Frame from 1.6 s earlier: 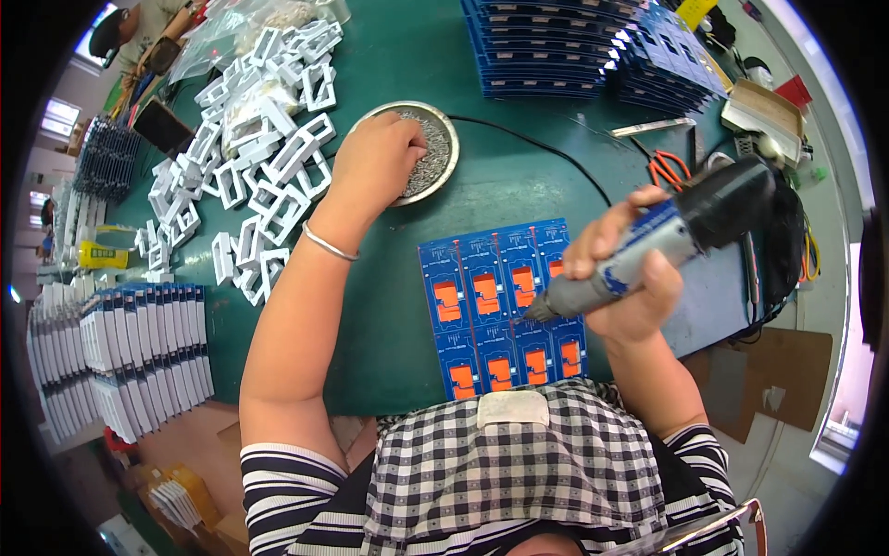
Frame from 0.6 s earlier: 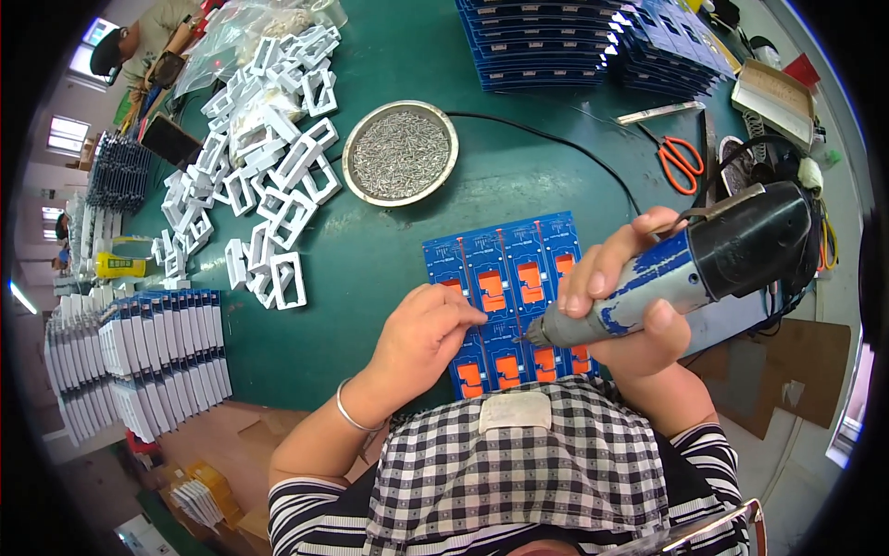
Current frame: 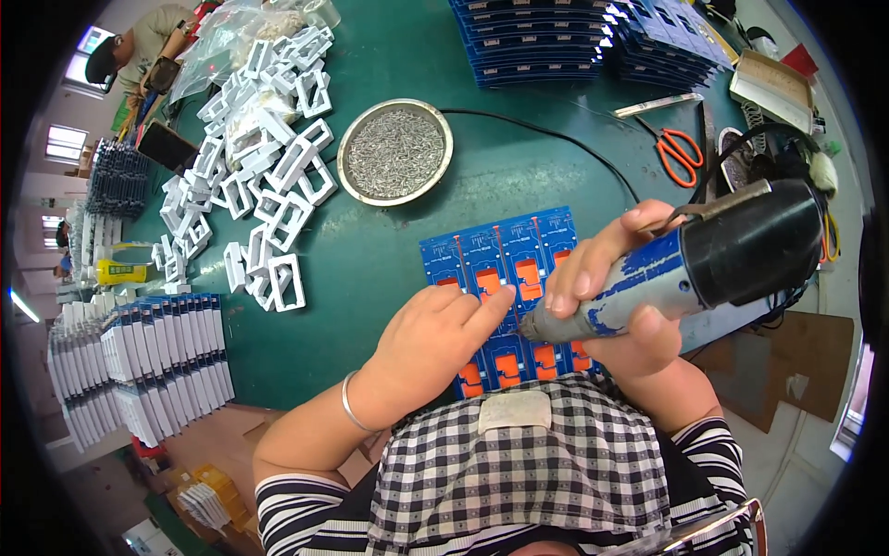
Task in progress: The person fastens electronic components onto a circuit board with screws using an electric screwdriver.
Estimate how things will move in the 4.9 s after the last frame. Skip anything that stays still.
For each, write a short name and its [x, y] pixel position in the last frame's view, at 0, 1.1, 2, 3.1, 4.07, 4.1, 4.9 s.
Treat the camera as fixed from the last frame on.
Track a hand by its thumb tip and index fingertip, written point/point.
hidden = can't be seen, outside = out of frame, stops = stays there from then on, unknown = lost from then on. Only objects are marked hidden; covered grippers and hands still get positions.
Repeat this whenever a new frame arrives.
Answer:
blue, gray and black electric screwdriver: [667, 275] [605, 321] [574, 210] [666, 277] [578, 315] [574, 307] [592, 222]
left hand: [475, 327]/[503, 294] [476, 318]/[492, 271] [423, 148]/[425, 135] [461, 328]/[459, 318] [462, 321]/[461, 308] [461, 319]/[461, 306] [415, 139]/[408, 137]
right hand: [641, 322]/[623, 198] [497, 377]/[515, 254] [511, 275]/[521, 181] [653, 313]/[632, 199] [469, 355]/[458, 264] [465, 349]/[449, 266] [612, 225]/[583, 161]

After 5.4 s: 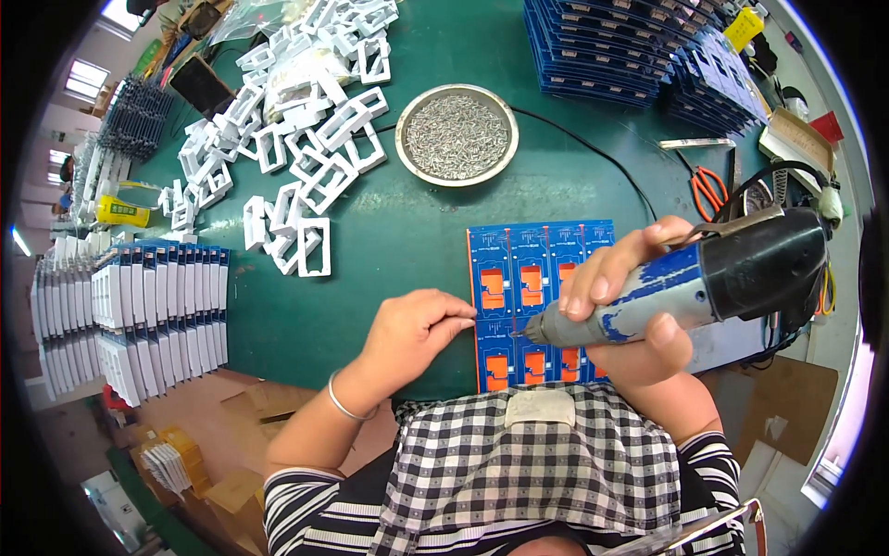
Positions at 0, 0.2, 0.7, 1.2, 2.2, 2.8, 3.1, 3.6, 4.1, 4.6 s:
blue, gray and black electric screwdriver: [681, 288] [672, 295] [670, 289] [660, 307] [587, 319] [703, 291] [762, 373] [759, 364] [768, 353] [766, 369]
left hand: [465, 320]/[470, 310] [468, 323]/[472, 312] [474, 322]/[468, 313] [474, 319]/[467, 310] [460, 310]/[463, 293] [469, 136]/[472, 124] [453, 119]/[448, 112] [540, 283]/[549, 276] [582, 335]/[595, 328] [590, 337]/[602, 326]
right hand: [663, 328]/[655, 214] [630, 349]/[634, 225] [626, 345]/[634, 229] [559, 367]/[589, 237] [464, 352]/[486, 264] [712, 300]/[697, 217] [769, 389]/[776, 310] [762, 382]/[766, 311] [763, 375]/[769, 306] [714, 383]/[759, 311]

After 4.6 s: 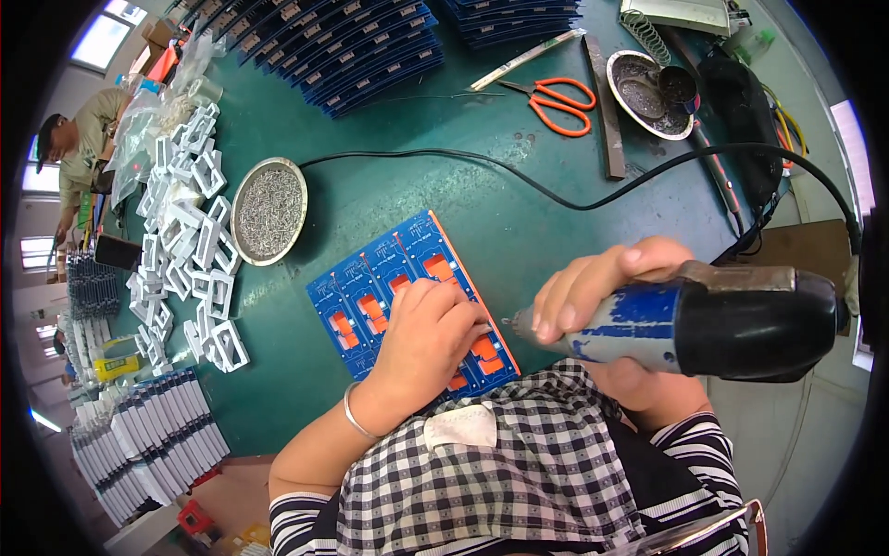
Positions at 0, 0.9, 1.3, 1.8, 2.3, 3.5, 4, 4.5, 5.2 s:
blue, gray and black electric screwdriver: [681, 325] [628, 358] [561, 384] [663, 234] [664, 278] [631, 319] [598, 327] [491, 346] [560, 268]
left hand: [478, 331]/[481, 317] [483, 333]/[483, 312] [474, 343]/[466, 299] [287, 199]/[284, 189] [340, 269]/[348, 255] [457, 338]/[452, 330] [459, 341]/[453, 329] [452, 338]/[453, 314] [478, 332]/[470, 307]
right hand: [589, 370]/[630, 243] [495, 386]/[536, 277] [454, 387]/[457, 298] [664, 254]/[633, 152] [662, 319]/[633, 188] [554, 379]/[554, 225] [481, 404]/[491, 252] [405, 411]/[361, 300] [492, 299]/[471, 229]

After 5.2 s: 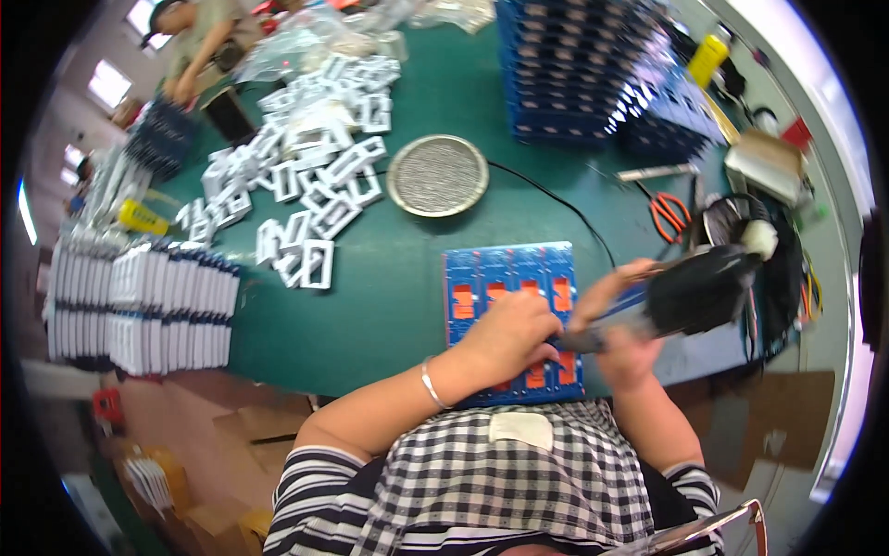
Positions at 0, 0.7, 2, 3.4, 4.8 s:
blue, gray and black electric screwdriver: [660, 303] [699, 294] [693, 317] [635, 328] [621, 279]
left hand: [547, 355]/[551, 332] [431, 182]/[429, 174] [519, 357]/[522, 350] [526, 359]/[529, 339] [448, 163]/[444, 157]
right hand: [617, 309]/[608, 264] [707, 299]/[695, 241] [674, 340]/[668, 265] [550, 365]/[565, 281] [638, 253]/[613, 241]

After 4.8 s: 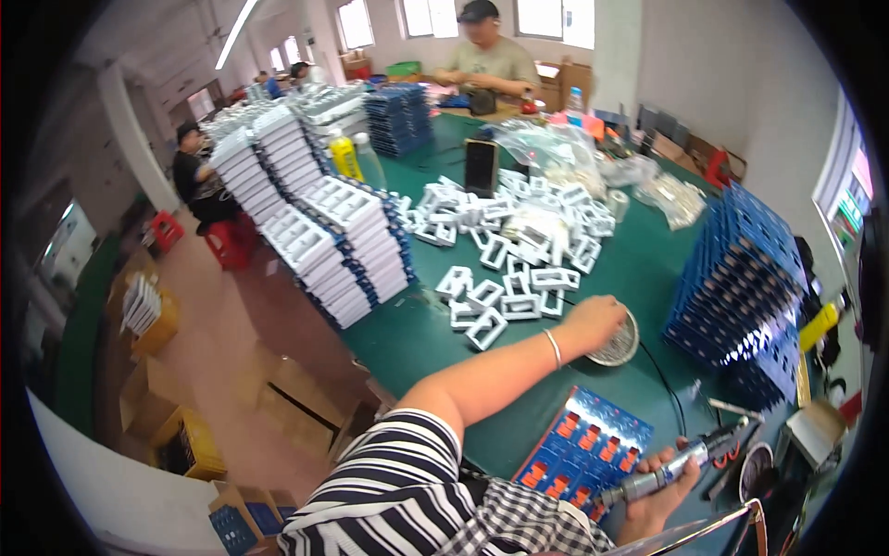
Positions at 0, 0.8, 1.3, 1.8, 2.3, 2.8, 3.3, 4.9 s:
blue, gray and black electric screwdriver: [674, 470] [678, 487] [701, 497] [706, 494] [702, 491] [690, 487] [649, 485] [702, 470]
left hand: [614, 328]/[614, 323] [581, 463]/[586, 457] [567, 484]/[573, 478] [557, 479]/[566, 475] [565, 480]/[572, 472] [570, 479]/[578, 473] [564, 479]/[586, 462] [579, 469]/[572, 469]
right hand: [695, 456]/[684, 442] [704, 475]/[694, 452] [707, 497]/[708, 465] [706, 499]/[709, 463] [675, 495]/[701, 453] [621, 483]/[669, 441] [575, 485]/[626, 422] [732, 477]/[731, 436]

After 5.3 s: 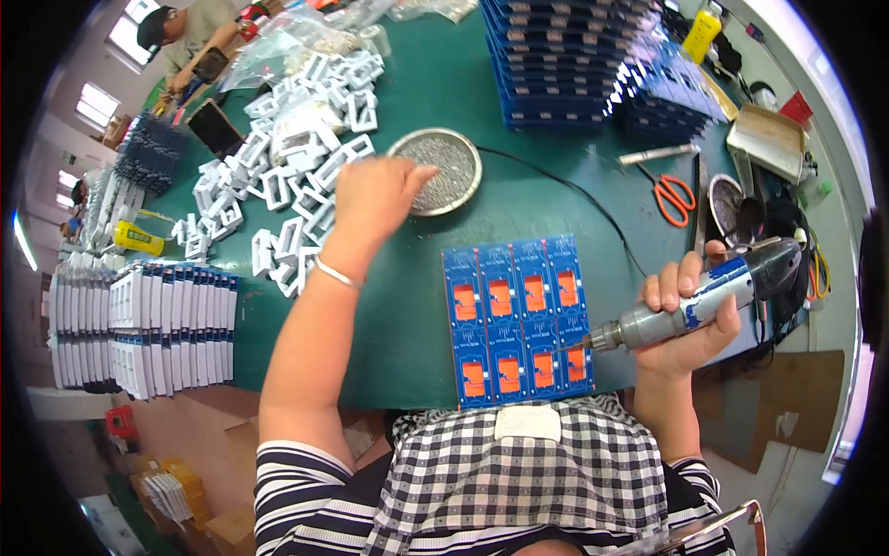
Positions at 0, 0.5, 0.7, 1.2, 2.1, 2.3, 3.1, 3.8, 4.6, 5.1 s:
blue, gray and black electric screwdriver: [702, 299] [700, 316] [699, 319] [687, 310] [689, 324] [667, 328] [591, 358] [685, 304] [669, 308] [662, 312]
left hand: [427, 178]/[413, 180] [420, 168]/[414, 166] [417, 159]/[411, 156] [488, 347]/[497, 340] [510, 356]/[510, 345] [511, 356]/[510, 344] [438, 196]/[439, 183] [449, 182]/[445, 172] [475, 361]/[482, 352] [477, 357]/[483, 352]
right hand: [742, 296]/[716, 238] [731, 329]/[703, 255] [732, 331]/[702, 256] [716, 325]/[688, 252] [636, 361]/[656, 256] [593, 384]/[617, 271] [503, 393]/[501, 289] [713, 320]/[683, 240] [683, 335]/[663, 249] [642, 348]/[632, 248]

